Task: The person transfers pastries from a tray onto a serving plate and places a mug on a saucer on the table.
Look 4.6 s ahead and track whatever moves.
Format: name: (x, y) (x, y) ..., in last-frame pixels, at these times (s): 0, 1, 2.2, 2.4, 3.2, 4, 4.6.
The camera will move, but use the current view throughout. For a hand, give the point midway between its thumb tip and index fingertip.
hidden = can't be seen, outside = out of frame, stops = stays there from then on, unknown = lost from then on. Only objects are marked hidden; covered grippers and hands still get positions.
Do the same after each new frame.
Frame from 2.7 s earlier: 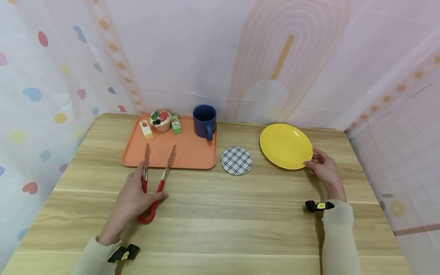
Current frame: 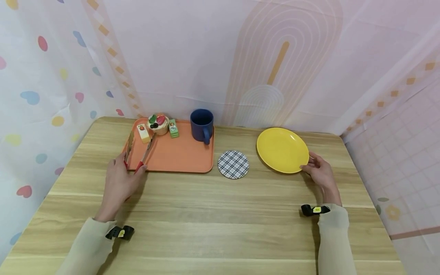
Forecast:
metal tongs with red handles: (135, 159) (135, 158) (130, 156) (129, 156) (136, 155) (149, 155) (160, 157)
small yellow and white carton: (143, 133) (142, 132) (138, 129) (137, 128) (146, 125) (165, 124) (180, 126)
left hand: (127, 159) (128, 158) (124, 158) (122, 157) (130, 156) (144, 156) (156, 158)

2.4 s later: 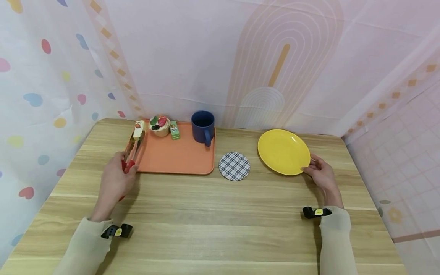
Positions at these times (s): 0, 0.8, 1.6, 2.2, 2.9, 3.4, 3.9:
metal tongs with red handles: (131, 157) (137, 157) (150, 157) (162, 159) (174, 159) (183, 159) (189, 159)
small yellow and white carton: (139, 130) (148, 126) (166, 125) (181, 128) (196, 128) (206, 130) (212, 131)
left hand: (124, 158) (131, 157) (145, 157) (157, 159) (169, 161) (179, 161) (184, 162)

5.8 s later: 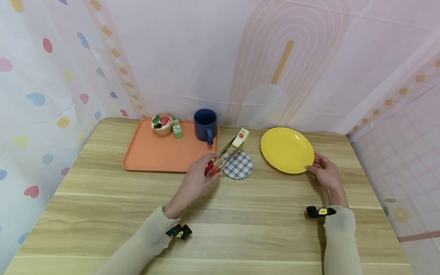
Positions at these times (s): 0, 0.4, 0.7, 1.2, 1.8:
metal tongs with red handles: (217, 162) (222, 163) (226, 163) (234, 164) (242, 163)
small yellow and white carton: (241, 138) (246, 139) (249, 141) (256, 141) (262, 142)
left hand: (210, 165) (215, 166) (218, 166) (225, 165) (232, 165)

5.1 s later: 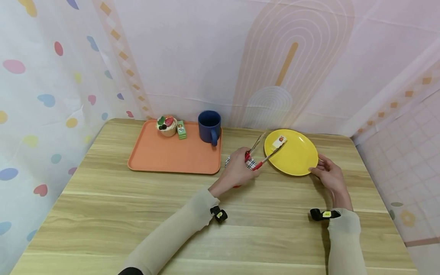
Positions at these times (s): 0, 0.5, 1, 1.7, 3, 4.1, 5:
metal tongs with red handles: (256, 157) (250, 156) (241, 155) (222, 153) (188, 155) (173, 156) (174, 156)
left hand: (245, 160) (241, 158) (234, 157) (215, 155) (181, 157) (165, 158) (164, 159)

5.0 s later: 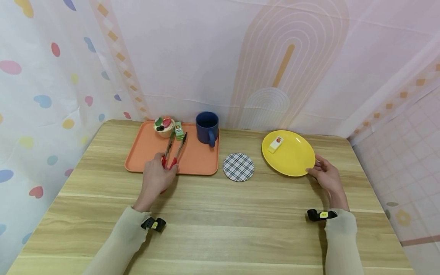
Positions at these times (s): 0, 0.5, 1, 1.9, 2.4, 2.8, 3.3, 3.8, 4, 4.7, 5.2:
metal tongs with red handles: (171, 157) (172, 153) (172, 151) (170, 153) (169, 155) (168, 155) (168, 155) (175, 152) (179, 151) (197, 152) (212, 153)
small green carton: (179, 131) (179, 131) (179, 131) (181, 131) (181, 130) (182, 128) (184, 125) (193, 120) (197, 119) (217, 121) (232, 124)
left hand: (162, 160) (163, 158) (163, 154) (164, 155) (163, 156) (162, 156) (163, 155) (170, 154) (174, 153) (192, 153) (205, 155)

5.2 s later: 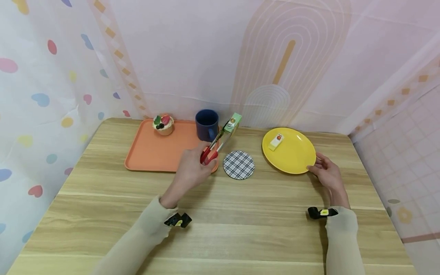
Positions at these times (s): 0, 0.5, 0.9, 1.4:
metal tongs with red handles: (212, 151) (224, 153) (234, 155) (246, 158)
small green carton: (232, 122) (245, 127) (256, 131) (268, 137)
left hand: (205, 153) (216, 155) (226, 157) (237, 160)

